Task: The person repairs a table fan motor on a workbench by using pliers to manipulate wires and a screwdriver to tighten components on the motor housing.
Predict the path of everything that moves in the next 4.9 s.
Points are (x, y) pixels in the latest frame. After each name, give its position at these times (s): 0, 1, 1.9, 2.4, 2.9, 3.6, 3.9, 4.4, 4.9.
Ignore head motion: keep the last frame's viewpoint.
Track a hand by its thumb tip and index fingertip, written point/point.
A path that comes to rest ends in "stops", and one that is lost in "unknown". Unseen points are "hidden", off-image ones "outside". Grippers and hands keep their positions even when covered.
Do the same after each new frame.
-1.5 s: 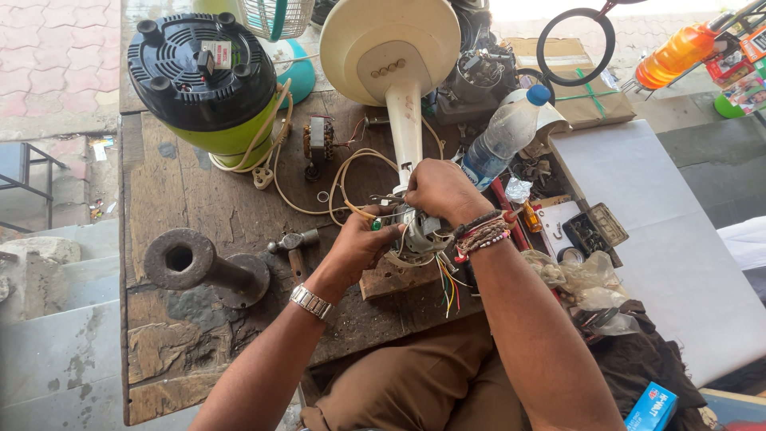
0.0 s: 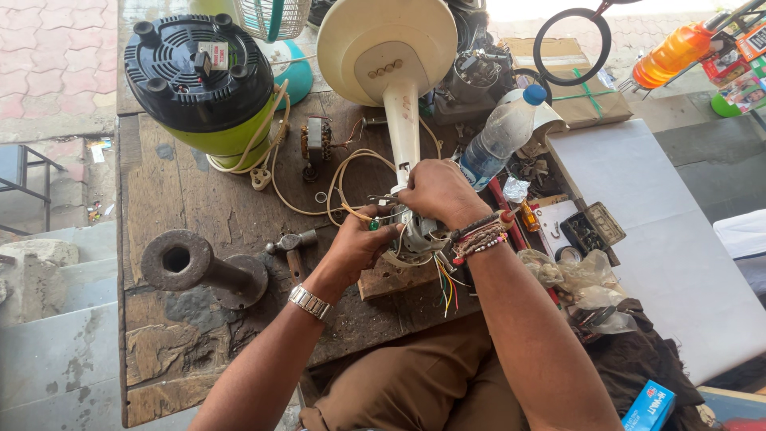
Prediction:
right hand: (403, 195)/(414, 193) (403, 201)/(412, 196) (390, 187)/(406, 194) (403, 197)/(416, 193) (402, 199)/(410, 192) (392, 178)/(415, 191) (390, 175)/(416, 190) (386, 180)/(415, 191) (385, 179)/(415, 190)

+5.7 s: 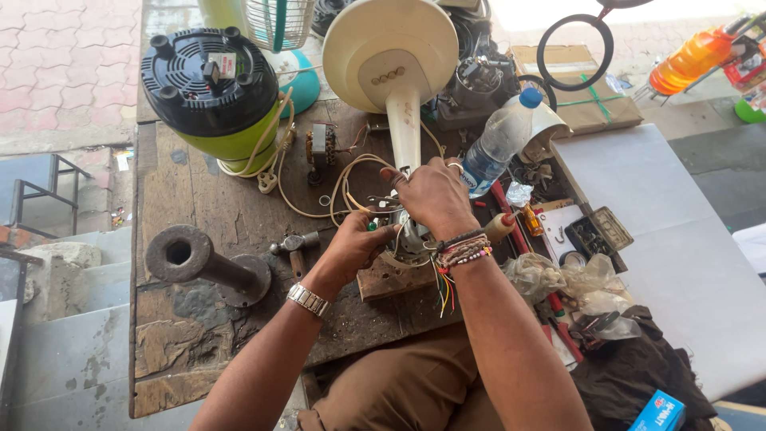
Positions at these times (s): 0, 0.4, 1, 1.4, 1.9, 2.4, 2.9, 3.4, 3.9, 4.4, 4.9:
green-handled screwdriver: (372, 224) (371, 224) (372, 226) (370, 223) (371, 224) (371, 223) (369, 223) (369, 222) (368, 222) (367, 227) (362, 267)
left hand: (400, 227)/(399, 220) (399, 226)/(397, 221) (398, 227)/(395, 224) (397, 226)/(397, 220) (397, 225)/(398, 216) (397, 224)/(397, 218) (397, 225)/(397, 218) (397, 224)/(397, 215) (397, 225)/(396, 218) (396, 226)/(397, 221) (391, 263)/(373, 238)
right hand: (383, 172)/(421, 185) (378, 180)/(409, 188) (377, 183)/(405, 187) (379, 186)/(406, 189) (376, 182)/(414, 180) (387, 177)/(415, 179) (382, 171)/(417, 180) (380, 176)/(405, 186) (394, 180)/(404, 192) (384, 167)/(398, 171) (443, 322)/(444, 307)

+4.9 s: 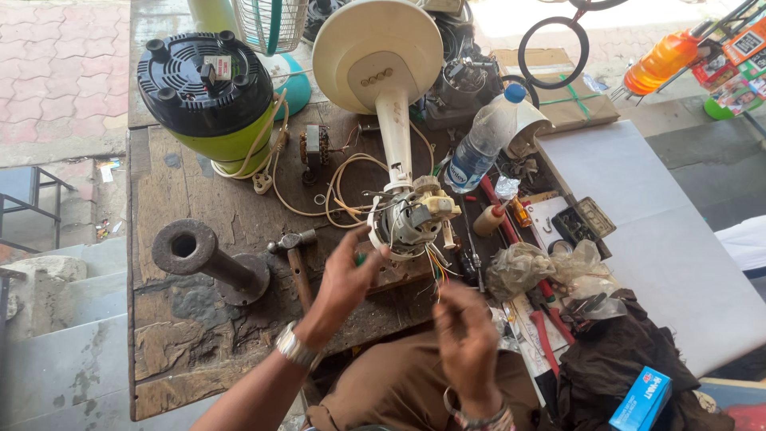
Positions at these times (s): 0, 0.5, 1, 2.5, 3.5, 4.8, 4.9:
green-handled screwdriver: (360, 257) (426, 250) (488, 244) (476, 238) stops
small blue cardboard box: (640, 399) (640, 399) (640, 399) (641, 387) (464, 367) (620, 343) (620, 343)
left hand: (387, 253)/(369, 231) (442, 377)/(414, 301) (408, 325)/(399, 293) (434, 364)/(435, 336) (471, 376)/(467, 335) (316, 245)/(394, 235) (313, 245)/(392, 235)
right hand: (439, 306)/(440, 292) (412, 379)/(412, 365) (495, 254)/(507, 244) (614, 409)/(639, 386) (465, 416)/(476, 389) (436, 363)/(441, 342) (427, 366)/(430, 344)

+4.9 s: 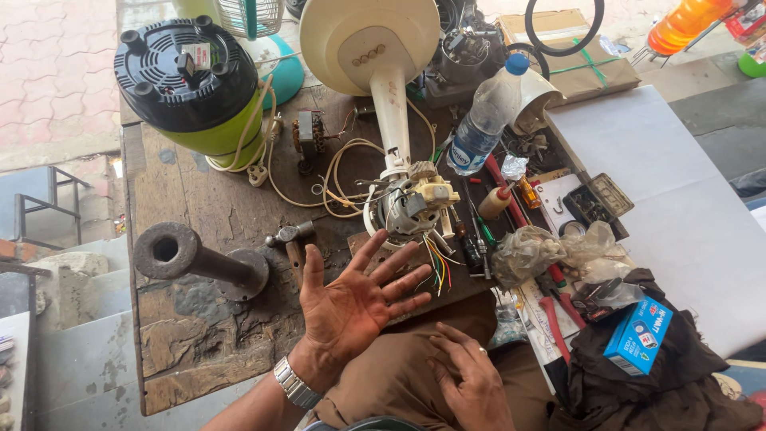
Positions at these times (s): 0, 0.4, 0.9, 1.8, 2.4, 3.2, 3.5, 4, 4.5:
left hand: (303, 245)/(387, 229) (291, 246)/(378, 229) (369, 269)/(452, 274) outside/(639, 394) outside/(640, 411) outside/(636, 410) outside (421, 228)/(508, 237) (403, 272)/(416, 246)
right hand: (432, 361)/(435, 339) (490, 346)/(504, 328) (570, 409)/(599, 410) outside/(632, 415) outside/(627, 397) (641, 427)/(630, 399) (640, 414)/(636, 391) (608, 393)/(615, 377) (528, 375)/(540, 348)

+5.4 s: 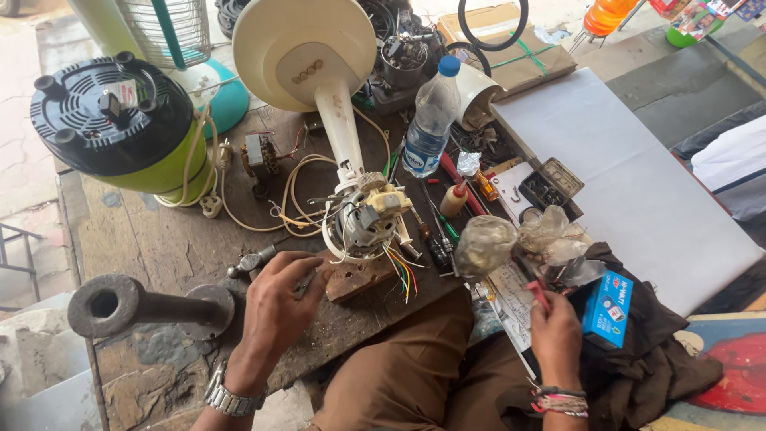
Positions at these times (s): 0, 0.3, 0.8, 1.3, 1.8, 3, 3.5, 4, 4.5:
red-handled pliers: (534, 285) (574, 253) (534, 196) (383, 149) (356, 164) (335, 182) stops
left hand: (328, 272)/(322, 258) (333, 260)/(330, 247) (338, 224)/(340, 218) (355, 223)/(361, 226) (360, 223)/(354, 212) (360, 222)/(350, 206) stops
right hand: (536, 301)/(544, 296) (573, 275)/(577, 271) (535, 228)/(528, 221) (422, 178)/(413, 142) (402, 169)/(404, 162) (362, 181)/(377, 159) (372, 182)/(374, 154) (376, 180)/(376, 148) (374, 181)/(380, 153)

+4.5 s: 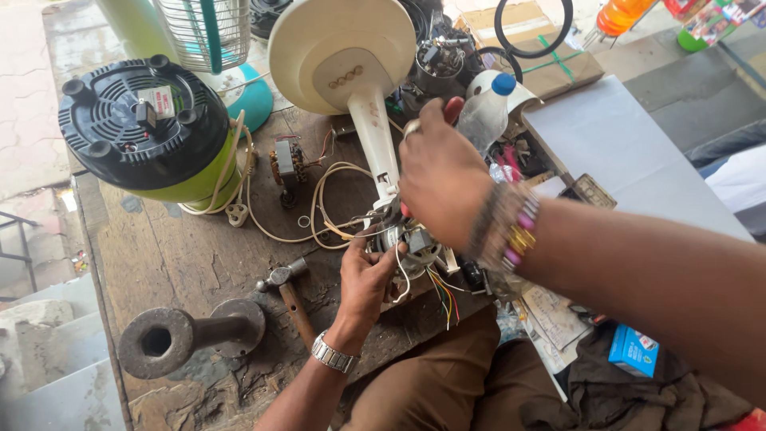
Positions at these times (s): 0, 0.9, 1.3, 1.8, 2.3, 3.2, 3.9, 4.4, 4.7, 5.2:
right hand: (430, 207)/(436, 176) (436, 211)/(442, 179) (429, 208)/(434, 179) (429, 217)/(436, 182) (434, 221)/(447, 189) (426, 208)/(439, 180) (446, 205)/(439, 182) (434, 206)/(437, 176) (431, 209)/(446, 182) (438, 196)/(434, 165)

